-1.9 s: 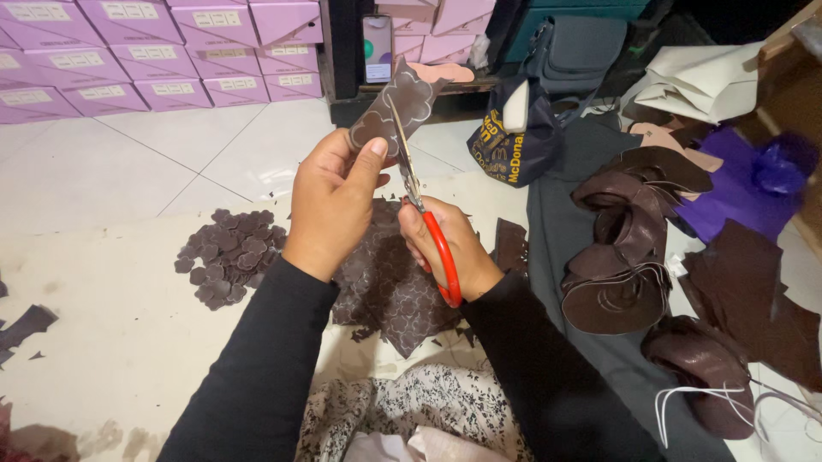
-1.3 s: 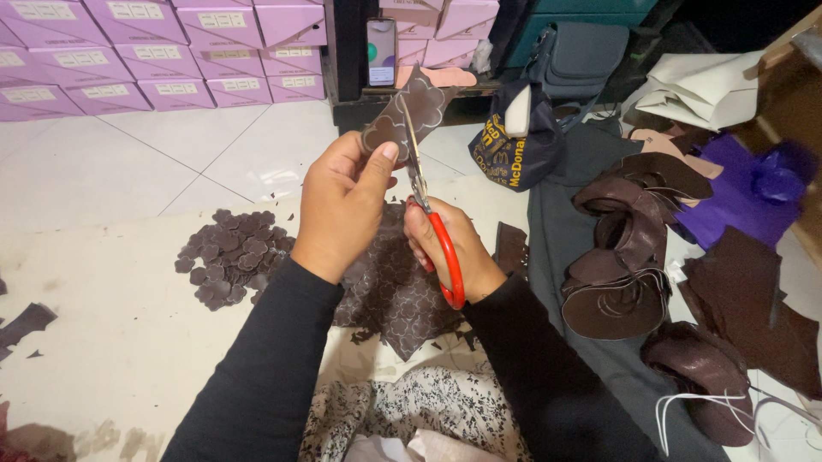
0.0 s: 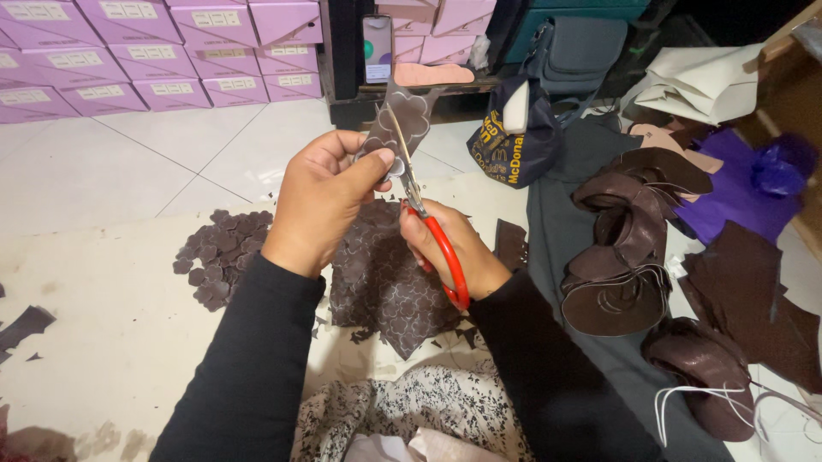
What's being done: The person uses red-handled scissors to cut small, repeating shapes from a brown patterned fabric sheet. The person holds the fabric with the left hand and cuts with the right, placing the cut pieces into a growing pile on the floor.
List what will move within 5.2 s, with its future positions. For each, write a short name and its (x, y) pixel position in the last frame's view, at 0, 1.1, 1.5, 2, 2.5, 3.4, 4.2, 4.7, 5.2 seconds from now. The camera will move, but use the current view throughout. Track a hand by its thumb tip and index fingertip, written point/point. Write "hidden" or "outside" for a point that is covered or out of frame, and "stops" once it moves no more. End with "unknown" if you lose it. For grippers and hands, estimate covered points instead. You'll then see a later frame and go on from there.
brown patterned fabric piece: (399, 123) (389, 124) (389, 122) (391, 127) (386, 128) (406, 126) (403, 128) (404, 132) (414, 140)
left hand: (385, 158)/(382, 154) (397, 152)/(395, 157) (397, 148)/(397, 146) (391, 152)/(389, 160) (379, 154)/(383, 162) (386, 149)/(390, 149) (377, 148)/(386, 150) (373, 146)/(383, 147) (385, 149)/(394, 150)
right hand: (407, 215)/(402, 234) (407, 205)/(406, 232) (408, 212)/(402, 237) (410, 216)/(401, 239) (406, 219)/(407, 243) (409, 214)/(409, 244) (411, 214)/(422, 246) stops

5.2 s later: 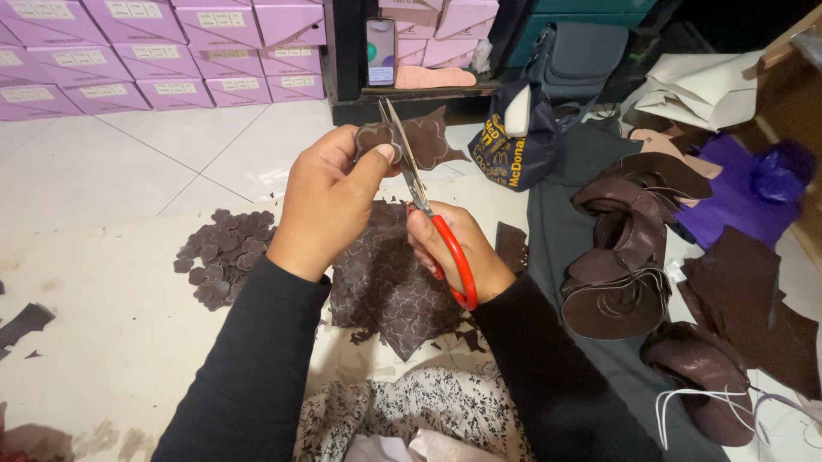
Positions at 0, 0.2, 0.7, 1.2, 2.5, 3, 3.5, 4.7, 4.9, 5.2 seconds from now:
brown patterned fabric piece: (416, 141) (416, 142) (429, 146) (426, 163) (424, 165) (422, 167) (416, 167) (417, 176) (417, 176) (429, 175)
left hand: (387, 150)/(397, 151) (384, 150)/(392, 152) (388, 150)/(400, 160) (381, 152)/(391, 168) (381, 154)/(384, 166) (383, 157)/(381, 172) (379, 157)/(381, 169) (382, 163)/(382, 172) (380, 159)/(380, 164) (386, 162)/(386, 167)
right hand: (416, 214)/(420, 246) (414, 213)/(421, 246) (417, 211)/(415, 240) (413, 221)/(412, 244) (415, 224)/(407, 247) (406, 223)/(407, 244) (407, 220)/(413, 246) (404, 223)/(402, 240) (404, 223)/(408, 244) (413, 219)/(409, 241)

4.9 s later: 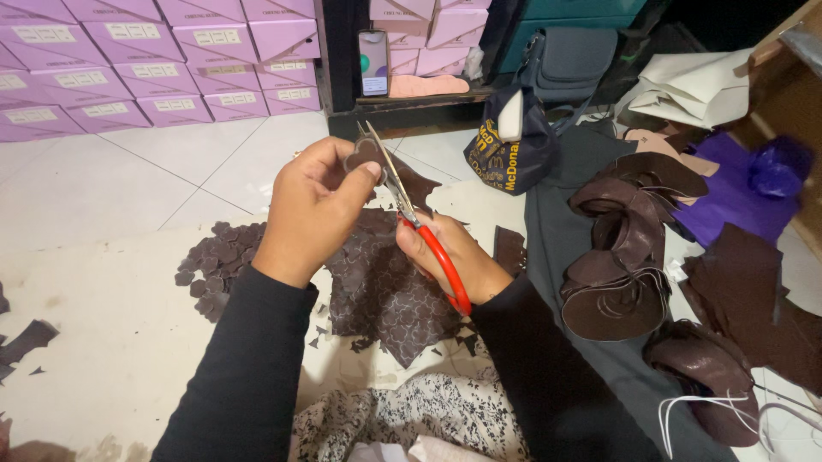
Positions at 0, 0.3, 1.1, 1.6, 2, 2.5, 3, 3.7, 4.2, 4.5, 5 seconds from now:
brown patterned fabric piece: (411, 184) (422, 182) (418, 157) (421, 143) (421, 141) (408, 153) (402, 163) (406, 177) (430, 157) (431, 164) (410, 162)
brown flower-shaped fabric cutout: (365, 157) (375, 159) (378, 171) (388, 174) (385, 169) (374, 180) (365, 184) (364, 192) (375, 155) (376, 163) (363, 167)
left hand: (373, 167)/(374, 173) (380, 170)/(381, 175) (385, 173)/(382, 170) (389, 175)/(385, 175) (388, 172)/(386, 172) (369, 168)/(363, 166) (355, 168)/(350, 168) (361, 169)/(356, 174) (381, 163)/(377, 162) (380, 170)/(380, 171) (355, 163)/(369, 169)
right hand: (399, 229)/(405, 250) (408, 226)/(405, 247) (408, 221)/(411, 249) (412, 220)/(407, 246) (408, 218)/(413, 247) (399, 229)/(407, 254) (394, 242)/(395, 270) (389, 241)/(399, 262) (408, 219)/(406, 246) (406, 222)/(401, 246) (403, 229)/(412, 253)

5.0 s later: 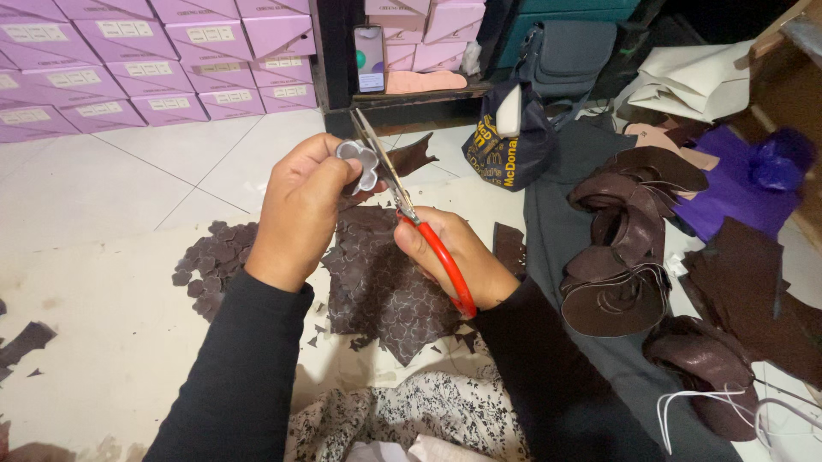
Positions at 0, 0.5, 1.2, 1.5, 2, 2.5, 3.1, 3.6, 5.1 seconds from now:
red-handled scissors: (408, 213) (451, 189) (435, 184) (464, 181) (465, 175) (475, 176) (479, 180) (443, 209) (425, 237)
brown patterned fabric piece: (406, 159) (396, 181) (420, 205) (426, 213) (413, 198) (432, 205) (417, 190) (373, 168) (382, 177)
brown flower-shaped fabric cutout: (358, 164) (346, 166) (330, 208) (254, 201) hidden hidden hidden hidden hidden
left hand: (350, 160)/(364, 167) (337, 159)/(349, 170) (334, 199)/(337, 204) (259, 182)/(264, 188) (386, 187)/(387, 180) (422, 194)/(436, 189) (414, 197)/(424, 193) (374, 180)/(371, 184) (391, 189)/(387, 189)
right hand: (399, 227)/(409, 251) (424, 202)/(430, 211) (424, 217)/(438, 207) (437, 209)/(448, 203) (426, 200)/(442, 196) (438, 204)/(455, 200) (431, 208)/(451, 204) (412, 224)/(423, 228) (406, 242)/(402, 255)

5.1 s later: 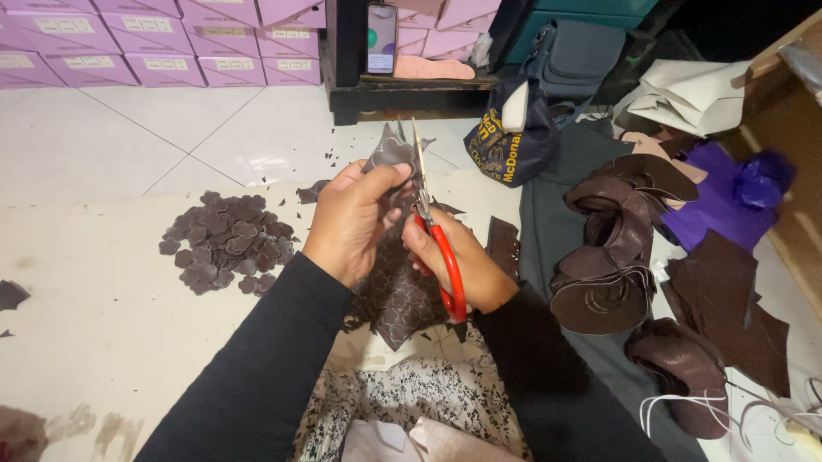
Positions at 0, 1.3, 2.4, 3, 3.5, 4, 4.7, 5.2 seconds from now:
brown patterned fabric piece: (392, 155) (387, 154) (385, 159) (383, 164) (390, 166) (398, 175) stops
left hand: (400, 169)/(395, 168) (392, 166)/(395, 164) (390, 172)/(395, 169) (387, 174)/(391, 174) (395, 181)/(401, 180) (398, 178)/(399, 179) (406, 176)/(403, 179) (406, 175)/(411, 177)
right hand: (411, 224)/(404, 238) (419, 224)/(423, 254) (413, 232)/(415, 250) (415, 228)/(425, 258) (422, 227)/(426, 260) (418, 227)/(421, 257) stops

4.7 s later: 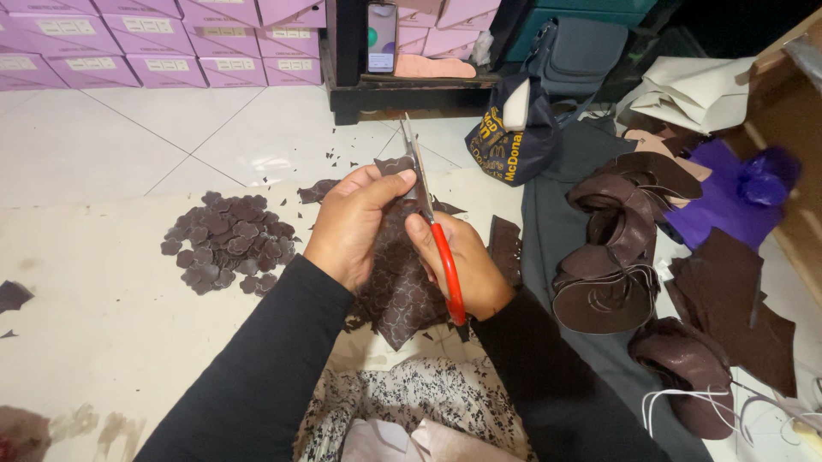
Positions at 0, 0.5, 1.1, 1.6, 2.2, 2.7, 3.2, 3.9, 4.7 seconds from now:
brown patterned fabric piece: (398, 176) (402, 175) (400, 174) (400, 177) (396, 175) (391, 170) (381, 166) (379, 165) (385, 159)
left hand: (406, 175)/(403, 178) (406, 174)/(411, 175) (406, 173)/(409, 176) (404, 176)/(408, 179) (399, 171)/(405, 168) (393, 168)/(401, 166) (384, 160)/(389, 158) (393, 168)/(395, 175) (388, 171)/(391, 162)

